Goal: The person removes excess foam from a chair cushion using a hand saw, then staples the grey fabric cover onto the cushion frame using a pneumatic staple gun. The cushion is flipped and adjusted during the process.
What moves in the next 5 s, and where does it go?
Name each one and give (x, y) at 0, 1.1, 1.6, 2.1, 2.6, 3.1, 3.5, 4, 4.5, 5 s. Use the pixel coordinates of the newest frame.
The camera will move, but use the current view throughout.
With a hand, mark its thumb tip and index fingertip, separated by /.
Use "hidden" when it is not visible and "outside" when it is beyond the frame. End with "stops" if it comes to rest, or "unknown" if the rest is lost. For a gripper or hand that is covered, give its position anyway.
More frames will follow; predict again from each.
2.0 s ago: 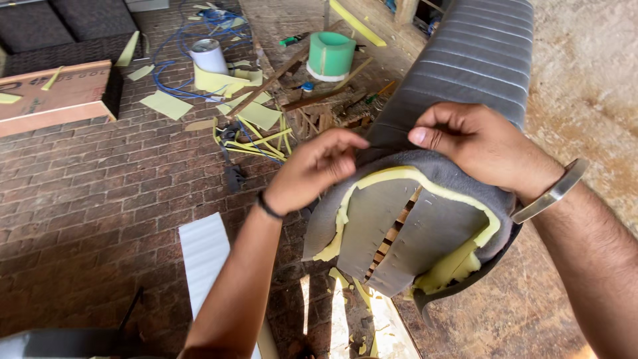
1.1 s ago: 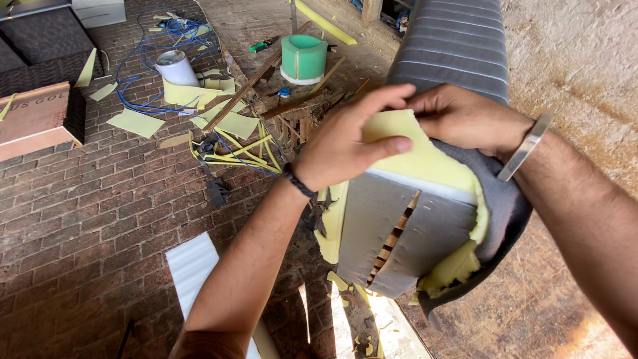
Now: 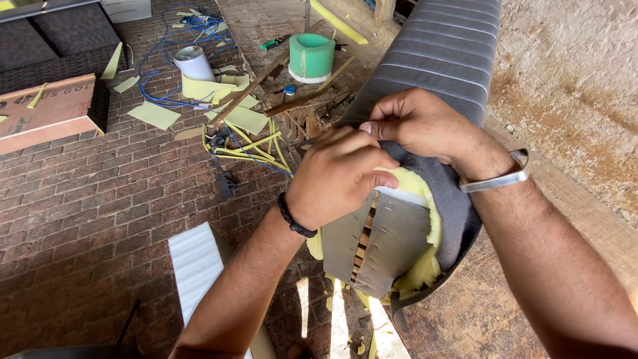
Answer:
grey fabric cushion cover: (429, 110) (426, 111) (426, 103) (432, 101) (427, 104) (429, 105) (432, 95) (429, 103) stops
yellow foam scrap: (394, 177) (319, 141) (266, 144) hidden hidden hidden hidden hidden hidden hidden
left hand: (395, 183)/(388, 169) (360, 156)/(320, 116) (277, 151)/(257, 130) (370, 150)/(373, 143) (345, 139)/(346, 137) (289, 142)/(289, 123) (364, 131)/(365, 122) (328, 167)/(321, 163) (372, 143)/(357, 128) (316, 177)/(307, 159)
right hand: (366, 132)/(369, 138) (365, 136)/(371, 140) (374, 135)/(374, 137) (378, 135)/(378, 136) (371, 136)/(374, 140) (385, 139)/(382, 138) (372, 129)/(375, 132) (385, 119)/(388, 125) (391, 124)/(394, 129) (392, 121)/(395, 126)

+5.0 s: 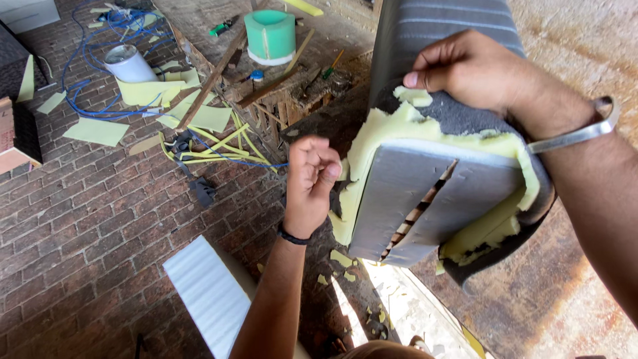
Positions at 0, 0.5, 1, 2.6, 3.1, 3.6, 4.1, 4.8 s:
grey fabric cushion cover: (447, 60) (446, 65) (445, 66) (450, 75) (450, 93) (446, 98) (441, 105) (441, 105)
left hand: (338, 161)/(327, 143) (375, 118)/(371, 115) (359, 126)/(359, 127) (343, 187)/(334, 177) (339, 202)/(337, 204) (343, 188)/(339, 184) (332, 221)/(327, 207) (336, 233)/(330, 234)
right hand: (407, 85)/(408, 90) (399, 94)/(409, 97) (398, 95)/(409, 100) (393, 91)/(407, 96) (397, 80)/(404, 79) unknown

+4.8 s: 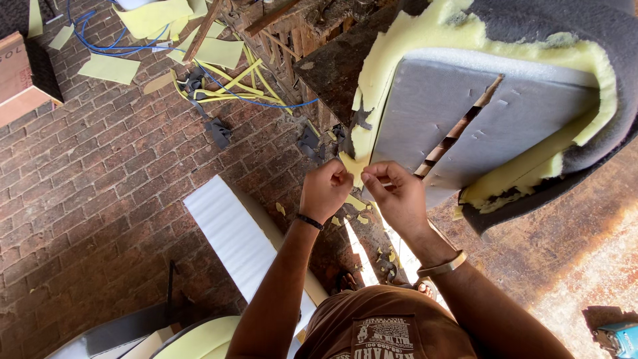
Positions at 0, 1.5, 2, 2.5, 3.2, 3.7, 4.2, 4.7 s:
grey fabric cushion cover: (528, 20) (348, 142) (352, 149) (340, 132) (336, 136) (333, 140) outside (467, 101)
left hand: (351, 176)/(346, 176) (348, 168)/(352, 166) (356, 176)/(355, 178) (343, 154)/(343, 159) (340, 163)/(336, 170) (337, 166)/(332, 174) (341, 162)/(339, 172) (349, 163)/(351, 164)
right hand: (364, 180)/(365, 175) (361, 207)/(364, 197) (355, 182)/(358, 192) (353, 216)/(352, 217) (359, 214)/(360, 215) (363, 229)/(364, 221) (364, 230)/(363, 225) (344, 211)/(338, 206)

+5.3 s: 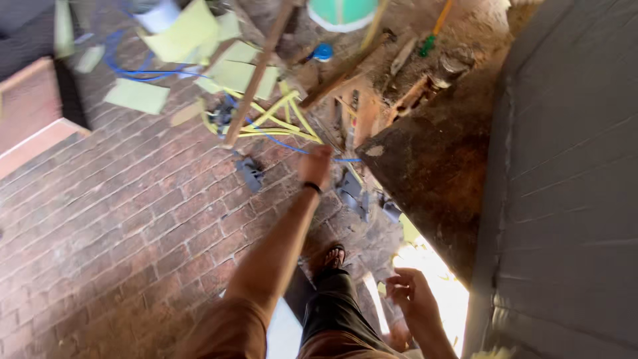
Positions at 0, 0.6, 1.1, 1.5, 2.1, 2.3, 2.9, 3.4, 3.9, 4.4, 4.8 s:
rusty flat saw blade: (297, 60) (310, 63) (314, 164) (367, 194) outside (571, 352) (600, 315) (558, 304) (602, 310) (574, 307) (562, 299)
grey fabric cushion cover: (568, 179) (568, 179) (568, 179) (568, 179) (568, 179) (538, 147) (534, 138) (548, 122) (553, 125) (552, 134) (553, 135)
left hand: (334, 145)/(334, 145) (285, 86)/(280, 82) (310, 211)/(303, 212) (368, 267)/(353, 266) (423, 332)/(423, 288) (501, 313)/(500, 269) (491, 290)/(493, 284) (507, 273)/(511, 268) (512, 285)/(512, 274) (511, 286)/(509, 277) (510, 287)/(507, 278)
right hand: (399, 291)/(402, 274) (384, 302)/(383, 299) (386, 294)/(384, 289) (380, 270)/(379, 252) (457, 358)/(450, 353) (483, 344)/(480, 336) (490, 332)/(492, 323) (492, 332)/(490, 325) (527, 353)/(527, 350) (508, 339)/(506, 338) (499, 332)/(496, 331)

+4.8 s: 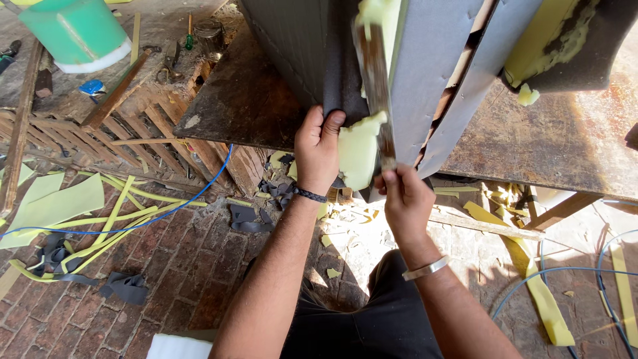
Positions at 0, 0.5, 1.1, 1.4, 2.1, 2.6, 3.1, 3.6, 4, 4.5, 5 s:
rusty flat saw blade: (377, 95) (375, 152) (362, 123) (367, 165) (359, 133) (364, 169) (354, 197) (387, 113) (379, 98) (373, 146) (366, 145)
grey fabric cushion cover: (327, 55) (331, 65) (331, 72) (333, 69) (336, 74) (336, 73) (341, 75) (334, 74) (332, 74) (336, 66) (337, 65)
left hand: (341, 111)/(341, 115) (327, 122)/(341, 134) (326, 124)/(341, 131) (322, 133)/(336, 141) (322, 141)/(333, 147) (324, 137)/(334, 140) (306, 139)/(328, 139) (338, 136)/(347, 144) (326, 132)/(344, 140) (329, 131)/(346, 135) (321, 140)/(343, 140)
right hand: (387, 174)/(387, 177) (381, 191)/(380, 193) (380, 188)/(380, 187) (379, 205)/(379, 204) (374, 195)/(374, 192) (365, 210)/(362, 211) (372, 236)/(370, 234) (389, 199)/(387, 194) (380, 177)/(379, 177) (375, 195)/(375, 192) (374, 197)/(373, 193)

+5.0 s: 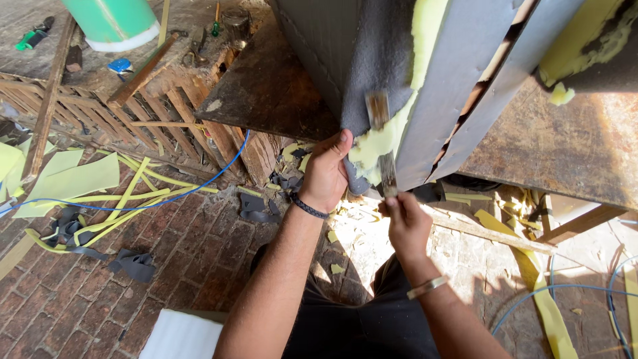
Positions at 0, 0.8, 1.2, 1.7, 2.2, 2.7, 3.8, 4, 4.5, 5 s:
rusty flat saw blade: (383, 143) (381, 153) (372, 169) (400, 218) (382, 149) (375, 173) (444, 93) (456, 10) outside outside
grey fabric cushion cover: (359, 62) (368, 67) (371, 66) (363, 73) (360, 80) (362, 83) outside outside outside outside
left hand: (342, 131)/(363, 134) (345, 138)/(376, 141) (340, 138)/(375, 142) (335, 155)/(357, 148) (348, 152)/(360, 159) (340, 156)/(362, 157) (364, 82)/(359, 93) outside outside (381, 2)/(378, 1)
right hand: (387, 195)/(386, 191) (375, 207)/(371, 208) (371, 218)/(369, 220) (389, 231)/(385, 229) (387, 199)/(385, 198) (383, 211)/(380, 212) (424, 180)/(418, 175) (431, 134)/(423, 131) (418, 108)/(415, 105) (431, 91)/(428, 92)

